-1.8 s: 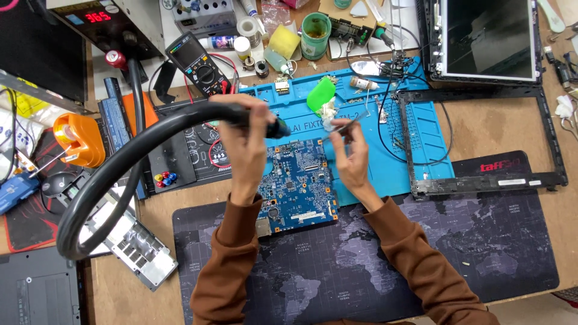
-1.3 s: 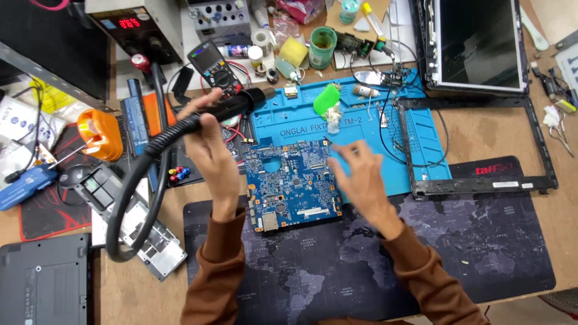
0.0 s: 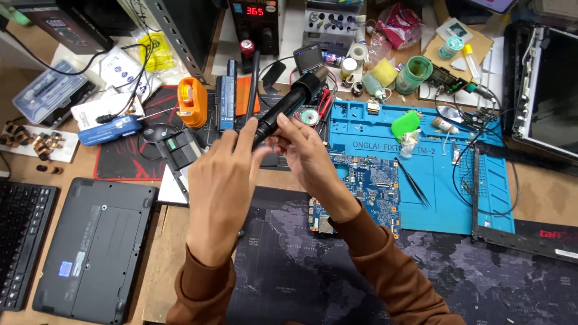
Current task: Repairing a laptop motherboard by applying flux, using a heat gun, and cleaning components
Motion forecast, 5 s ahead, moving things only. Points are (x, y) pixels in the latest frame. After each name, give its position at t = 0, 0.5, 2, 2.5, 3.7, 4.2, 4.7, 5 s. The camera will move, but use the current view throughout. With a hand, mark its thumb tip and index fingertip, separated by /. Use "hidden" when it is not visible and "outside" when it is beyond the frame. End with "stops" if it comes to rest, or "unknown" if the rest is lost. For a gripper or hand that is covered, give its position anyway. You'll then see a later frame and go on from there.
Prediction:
black hot air gun with hose: (286, 105) (254, 26) outside (225, 10) stops
dark metal tweezers: (413, 182) (413, 182) (413, 182) (413, 182) (418, 185) (431, 160) (396, 81) (367, 28)
left hand: (269, 151)/(252, 118) (222, 76)/(191, 64) (218, 27)/(216, 41) (237, 69)/(211, 46) (395, 162)/(412, 160) (397, 149)/(403, 152) (311, 90)/(315, 94) (305, 92)/(310, 95)
right hand: (279, 121)/(270, 130) (230, 209)/(221, 206) (265, 193)/(256, 172) (277, 192)/(274, 179) (417, 182)/(414, 172) (424, 162)/(418, 155) (381, 84)/(387, 81) (354, 32)/(361, 23)

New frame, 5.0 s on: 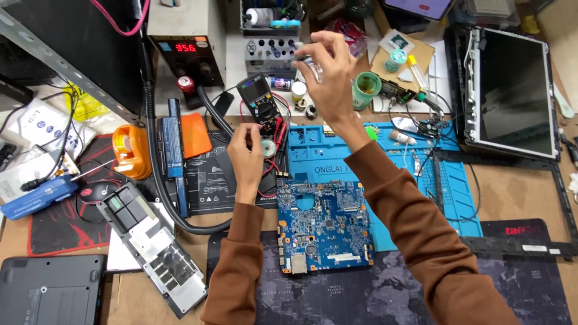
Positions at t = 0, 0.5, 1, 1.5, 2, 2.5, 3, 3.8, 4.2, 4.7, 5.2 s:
dark metal tweezers: (305, 59) (294, 52) hidden hidden hidden hidden hidden hidden hidden hidden hidden
crumpled white tissue: (372, 159) (372, 159) (372, 159) (372, 159) (370, 162) (361, 168) (328, 188) (325, 187) (327, 187) (349, 171) (323, 187)
left hand: (254, 128)/(260, 129) (255, 127)/(262, 129) (257, 128)/(263, 131) (260, 129)/(265, 131) (268, 128)/(271, 132) (294, 162)/(297, 162) stops
right hand: (293, 62)/(299, 54) (286, 52)/(286, 46) (286, 58)/(286, 32) (302, 84)/(328, 52) (370, 159)/(368, 146) (369, 171)/(366, 167) (333, 191)/(332, 191) (334, 186)/(331, 191) (334, 186)/(331, 189) (352, 173)/(351, 168) (329, 184)/(330, 188)

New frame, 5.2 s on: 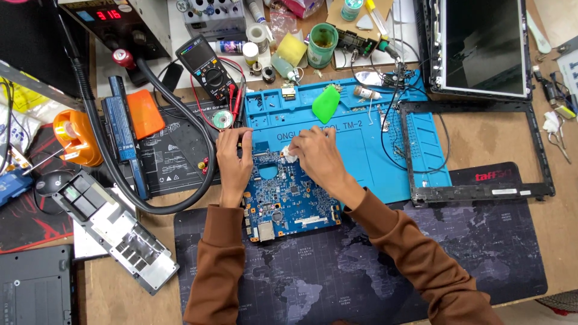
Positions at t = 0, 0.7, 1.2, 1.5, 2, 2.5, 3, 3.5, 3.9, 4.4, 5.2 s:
crumpled white tissue: (289, 153) (288, 153) (291, 151) (293, 143) (288, 152) (287, 150) (296, 139) (288, 149) stops
right hand: (291, 149)/(294, 154) (291, 150)/(294, 154) (293, 149)/(295, 151) (299, 136)/(299, 139) (290, 148)/(291, 150) (290, 146)/(290, 149) (297, 137)/(295, 138) (291, 145)/(290, 147) stops

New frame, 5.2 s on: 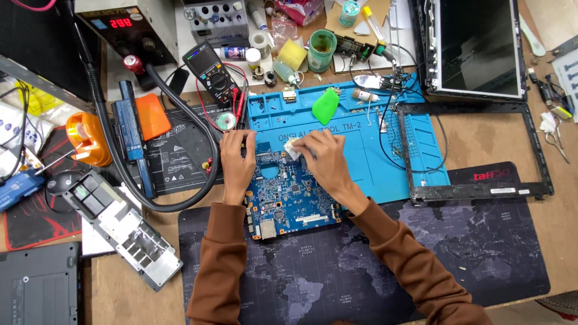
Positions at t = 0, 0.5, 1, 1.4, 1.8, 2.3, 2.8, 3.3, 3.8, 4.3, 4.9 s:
crumpled white tissue: (293, 149) (288, 152) (284, 155) (263, 160) (273, 150) (300, 143) (330, 134) (328, 129) (335, 131) stops
blue toothbrush: hidden hidden hidden hidden hidden hidden hidden hidden hidden (248, 6) (328, 67)
left hand: (250, 132)/(256, 137) (250, 131)/(257, 136) (251, 132)/(257, 136) (240, 131)/(254, 134) (242, 133)/(255, 135) (245, 132)/(257, 136) (245, 131)/(257, 136) (245, 124)/(256, 128) (238, 118)/(250, 125) stops
right hand: (295, 146)/(293, 148) (290, 151)/(290, 153) (286, 151)/(287, 154) (266, 154)/(267, 157) (278, 147)/(277, 150) (302, 142)/(302, 144) (334, 132)/(333, 131) (333, 126)/(331, 126) (264, 36)/(268, 26) outside (316, 65)/(318, 65)

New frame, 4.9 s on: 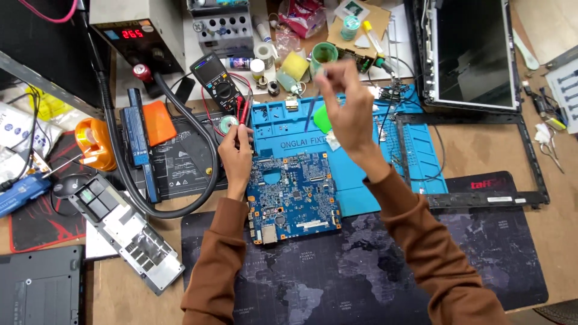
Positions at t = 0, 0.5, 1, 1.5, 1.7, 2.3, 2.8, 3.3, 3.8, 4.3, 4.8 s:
blue toothbrush: (331, 79) (312, 127) (330, 164) (333, 146) (315, 191) (308, 197) (297, 159) (278, 172) (282, 164) (307, 164) (330, 210)
left hand: (243, 127)/(254, 135) (244, 128)/(257, 136) (249, 130)/(261, 136) (249, 131)/(260, 138) (250, 131)/(260, 138) (254, 139)/(261, 143) (222, 161)/(244, 151) (220, 165)/(238, 145) (221, 165)/(239, 144) (222, 164)/(243, 147) (260, 155)/(268, 144)
right hand: (319, 77)/(321, 77) (318, 141)/(308, 133) (333, 169)/(317, 160) (345, 158)/(335, 152) (320, 198)/(310, 197) (312, 205)/(304, 202) (306, 169)/(297, 164) (283, 176)/(275, 178) (289, 171)/(284, 169) (316, 175)/(311, 174) (341, 213)/(334, 210)

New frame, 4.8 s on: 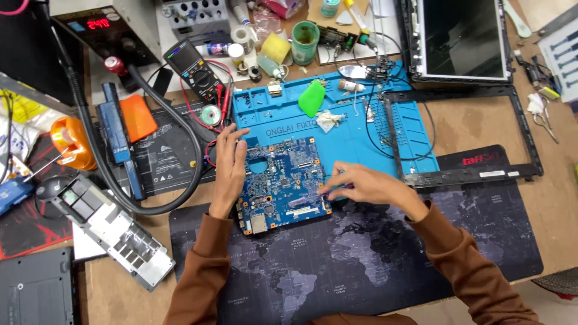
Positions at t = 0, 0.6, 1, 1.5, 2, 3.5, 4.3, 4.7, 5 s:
crumpled white tissue: (329, 120) (329, 120) (329, 120) (329, 120) (329, 120) (329, 120) (333, 116) (303, 137) (268, 163)
blue toothbrush: (318, 195) (341, 178) (337, 207) (315, 216) (317, 177) (283, 167) (332, 152) stops
left hand: (241, 143)/(250, 131) (247, 145)/(255, 136) (245, 145)/(254, 136) (244, 145)/(254, 136) (243, 145)/(255, 139) (230, 146)/(247, 137) (246, 146)/(254, 139) (243, 145)/(253, 138) (240, 145)/(252, 138)
right hand: (329, 197)/(323, 194) (349, 185)/(343, 181) (346, 207)/(342, 207) (327, 215)/(320, 214) (327, 180)/(319, 177) (296, 171)/(294, 168) (330, 123)/(331, 110) (309, 140)/(302, 141) (268, 161)/(265, 163)

